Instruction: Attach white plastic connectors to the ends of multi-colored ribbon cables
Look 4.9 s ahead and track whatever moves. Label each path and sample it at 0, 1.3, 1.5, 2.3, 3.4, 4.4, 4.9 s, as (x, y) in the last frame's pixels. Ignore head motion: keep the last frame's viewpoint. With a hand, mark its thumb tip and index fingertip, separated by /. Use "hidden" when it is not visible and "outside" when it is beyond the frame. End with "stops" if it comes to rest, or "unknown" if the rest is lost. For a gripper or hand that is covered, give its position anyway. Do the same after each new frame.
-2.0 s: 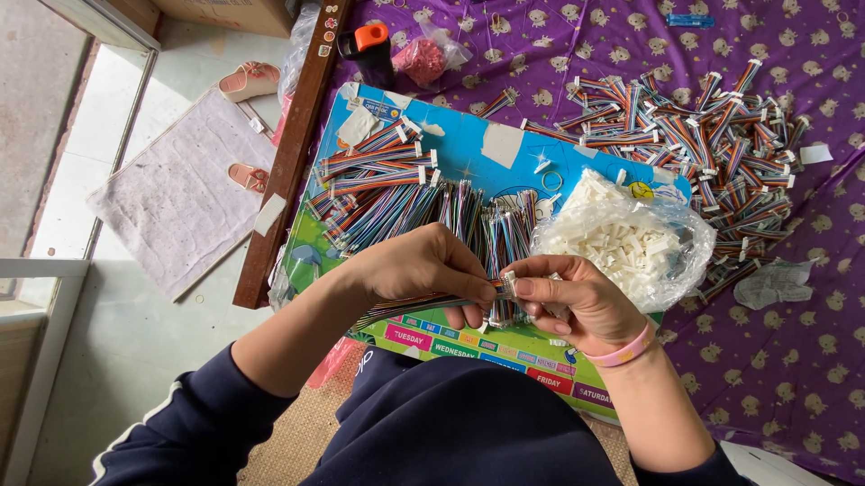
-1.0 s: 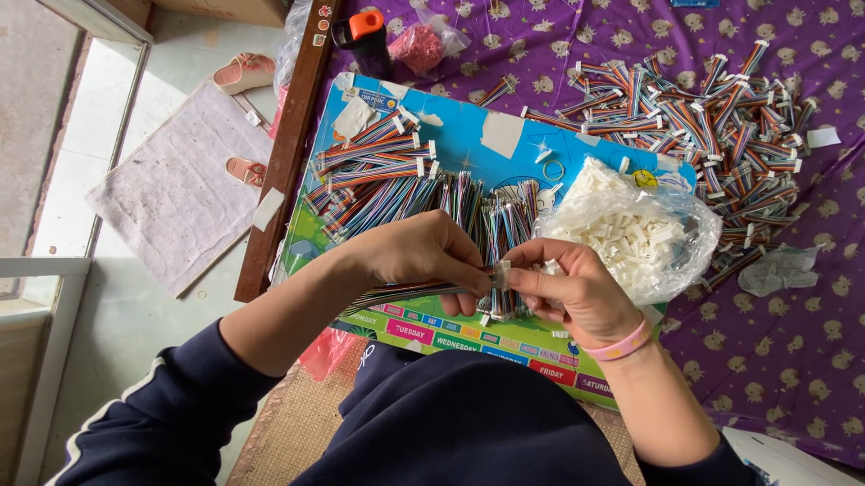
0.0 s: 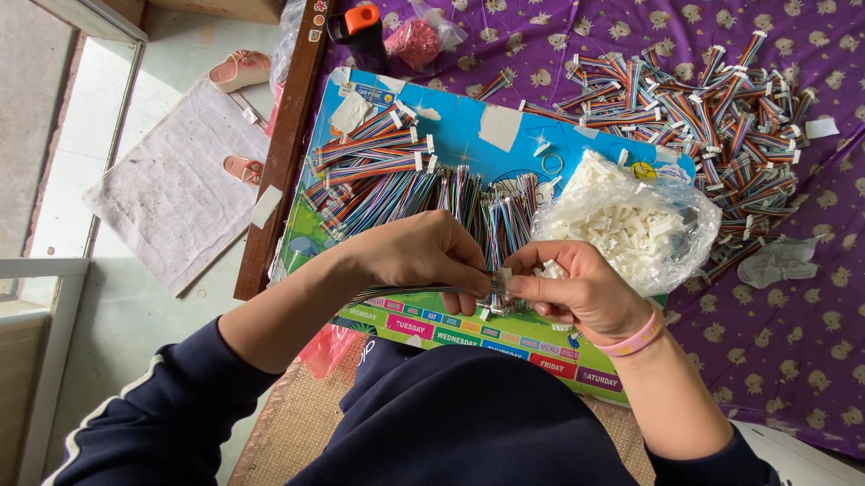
multi-colored ribbon cable: (416, 289) (423, 285) (424, 282) (438, 275) (433, 267) (439, 239) (435, 233)
white plastic connector: (506, 282) (503, 268) (503, 270) (512, 264) (510, 263) (521, 246) (517, 250)
left hand: (486, 289)/(486, 298) (492, 275)/(491, 295) (487, 275)/(489, 291) (481, 250)/(489, 256) (493, 260)/(493, 273) (501, 263)/(513, 261) (497, 257)/(500, 254)
right hand: (511, 284)/(509, 278) (505, 274)/(504, 267) (503, 272)/(499, 266) (518, 270)/(514, 262) (507, 268)/(509, 259) (526, 245)/(519, 241) (528, 248)/(517, 248)

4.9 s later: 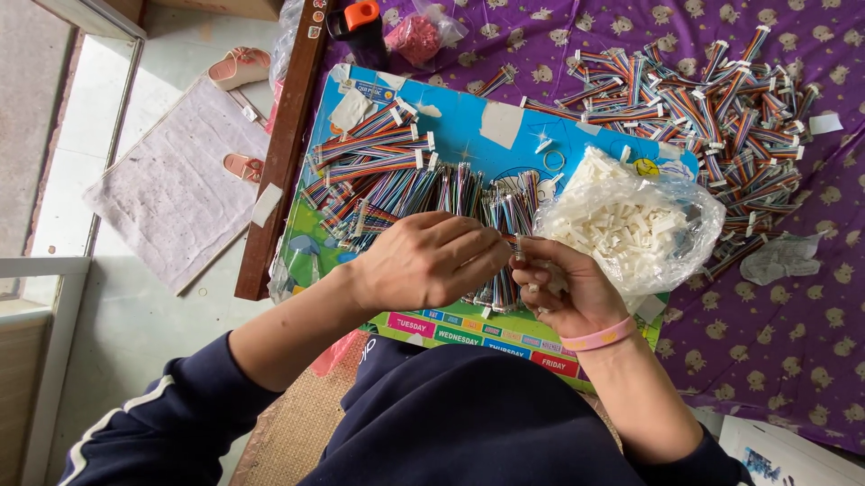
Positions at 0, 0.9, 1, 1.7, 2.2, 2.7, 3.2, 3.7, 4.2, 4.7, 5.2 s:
multi-colored ribbon cable: (435, 232) (441, 237) (441, 233) (370, 121) stops
multi-colored ribbon cable: hidden hidden hidden hidden hidden (471, 221) (479, 187) (481, 183) (470, 205) (466, 225) (463, 286)
white plastic connector: (518, 248) (525, 242) (525, 240) (462, 176) (417, 130) stops
handful of white connectors: (551, 282) (557, 280) (557, 278) (563, 258) (536, 288) (515, 286) (532, 302) (531, 292) (535, 285) (542, 280) (549, 275)
left hand: (498, 256)/(501, 253) (493, 244)/(491, 250) (494, 241)/(493, 246) (438, 150)/(439, 142) (470, 286)/(464, 262) (460, 272)/(458, 232) (486, 248)/(477, 256) (506, 252)/(516, 273) (477, 185)/(492, 197) (485, 169)/(492, 181) (522, 259)/(518, 274)
right hand: (529, 246)/(518, 246) (536, 242)/(523, 239) (535, 241)/(522, 238) (566, 208)/(541, 220) (511, 252)/(504, 266) (478, 260)/(478, 264) (509, 261)/(497, 289) (498, 276)/(500, 292) (490, 277)/(505, 304) (503, 273)/(491, 293) (522, 231)/(504, 230)

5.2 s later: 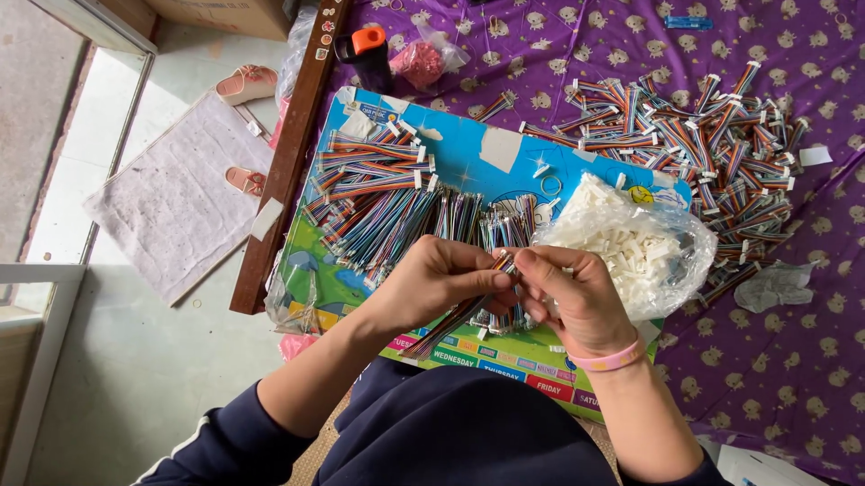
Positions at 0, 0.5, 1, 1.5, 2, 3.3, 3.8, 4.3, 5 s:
multi-colored ribbon cable: (462, 308) (464, 314) (465, 313) (459, 313) (454, 309) (446, 316) (435, 320) (419, 317) (415, 314)
handful of white connectors: (547, 300) (547, 301) (547, 302) (544, 303) (543, 306) (533, 315) (546, 309) (553, 315) (552, 316)
left hand: (521, 284)/(517, 298) (519, 283)/(516, 302) (520, 280)/(519, 301) (510, 282)/(506, 297) (507, 279)/(502, 293) (498, 300)/(501, 307) (494, 312)/(494, 322) (480, 316)/(482, 324) (478, 312)/(480, 323)
right hand: (521, 256)/(503, 254) (520, 253)/(510, 259) (519, 254)/(507, 260) (518, 254)/(510, 278) (519, 250)/(514, 284) (508, 278)/(493, 271) (504, 297)/(493, 278) (511, 308)/(499, 292) (510, 307)/(499, 289)

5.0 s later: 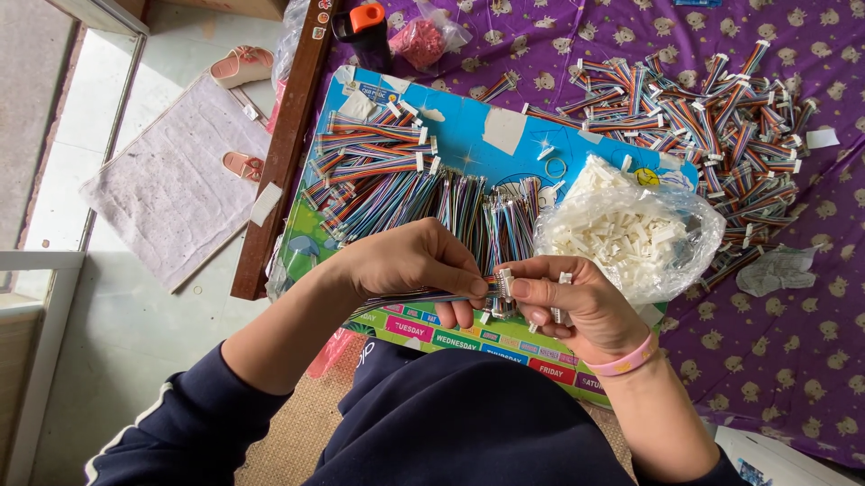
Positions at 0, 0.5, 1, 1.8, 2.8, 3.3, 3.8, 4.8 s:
multi-colored ribbon cable: (419, 297) (416, 297) (420, 290) (436, 273) (418, 273) (424, 262) (370, 185) (368, 178)
white plastic connector: (506, 282) (502, 279) (498, 281) (513, 264) (495, 265) (502, 262) (472, 231) (412, 168)
handful of white connectors: (558, 298) (553, 295) (547, 290) (553, 288) (539, 289) (542, 287) (542, 285) (530, 315)
left hand: (484, 295)/(486, 306) (483, 295)/(479, 305) (490, 295)/(480, 309) (493, 274)/(485, 295) (480, 266)/(475, 289) (481, 253)/(469, 273) (431, 188)/(435, 188) (484, 253)/(506, 262)
right hand: (515, 290)/(504, 272) (507, 286)/(500, 273) (496, 285)/(495, 280) (511, 269)/(510, 265) (500, 273)/(496, 267) (502, 269)/(500, 264) (522, 241)/(516, 244) (499, 275)/(495, 286)

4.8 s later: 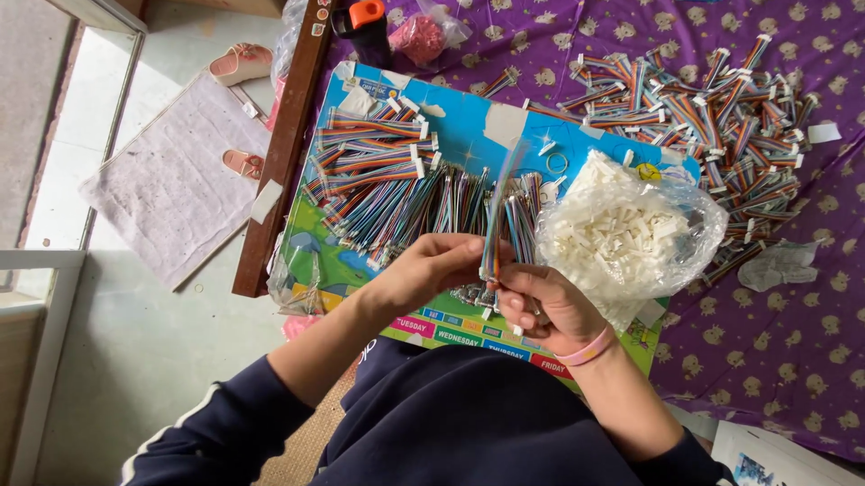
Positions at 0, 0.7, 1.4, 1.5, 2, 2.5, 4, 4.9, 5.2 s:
multi-colored ribbon cable: (496, 216) (482, 213) (471, 290) (471, 294) (461, 296) (453, 286) (438, 296) (425, 294) (424, 293)
handful of white connectors: (532, 311) (532, 296) (556, 281) (559, 287) (556, 283) (551, 292) (561, 308) (558, 300) (555, 298)
left hand: (486, 249)/(508, 258) (503, 224)/(501, 248) (529, 264)/(527, 274) (526, 270)/(522, 282) (512, 265)/(510, 281) (507, 263)/(503, 269) (495, 297)/(499, 300) (492, 291)/(489, 295) (491, 290)/(489, 296)
right hand: (501, 272)/(497, 282) (489, 298)/(494, 305) (521, 228)/(511, 231) (527, 241)/(517, 243) (520, 239)/(515, 246) (532, 238)/(514, 247) (530, 282)/(512, 268) (517, 282)/(511, 275) (517, 283)/(508, 276)

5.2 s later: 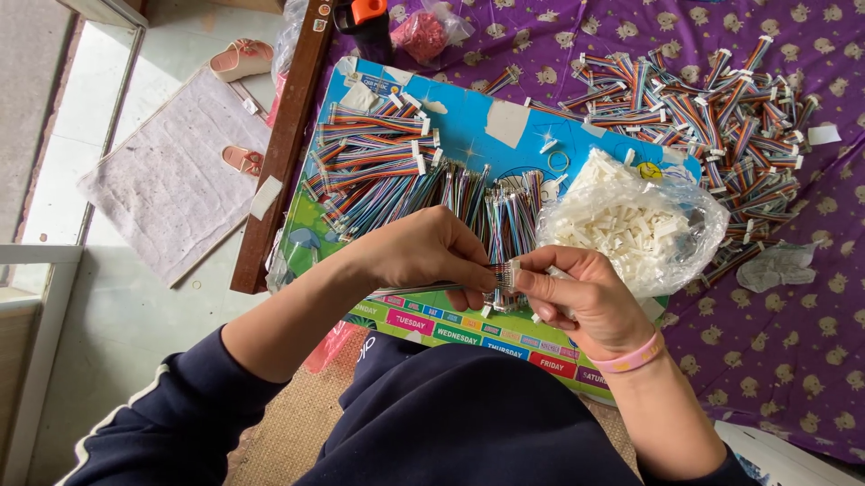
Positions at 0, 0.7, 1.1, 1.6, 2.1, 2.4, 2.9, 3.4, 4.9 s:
multi-colored ribbon cable: (426, 288) (427, 282) (425, 286) (425, 289) (430, 294) (435, 286) (438, 279) (431, 276) (367, 149)
white plastic connector: (512, 274) (514, 271) (510, 278) (510, 278) (512, 283) (516, 274) (518, 269) (511, 269) (405, 126)
handful of white connectors: (557, 294) (560, 287) (555, 292) (555, 294) (559, 299) (561, 294) (562, 292) (554, 281) (537, 287)
left hand: (493, 285)/(491, 291) (498, 281)/(493, 294) (496, 286)/(490, 302) (491, 278)/(487, 294) (481, 278)/(478, 297) (494, 261)/(491, 279) (500, 262)/(491, 282) (492, 268)/(482, 296) (462, 264)/(455, 258)
right hand: (519, 279)/(509, 272) (516, 277)/(512, 271) (515, 283)/(509, 276) (513, 280)/(507, 275) (518, 287)/(511, 281) (522, 281)/(514, 275) (525, 277)/(519, 268) (509, 274)/(507, 266) (515, 250)/(505, 252)

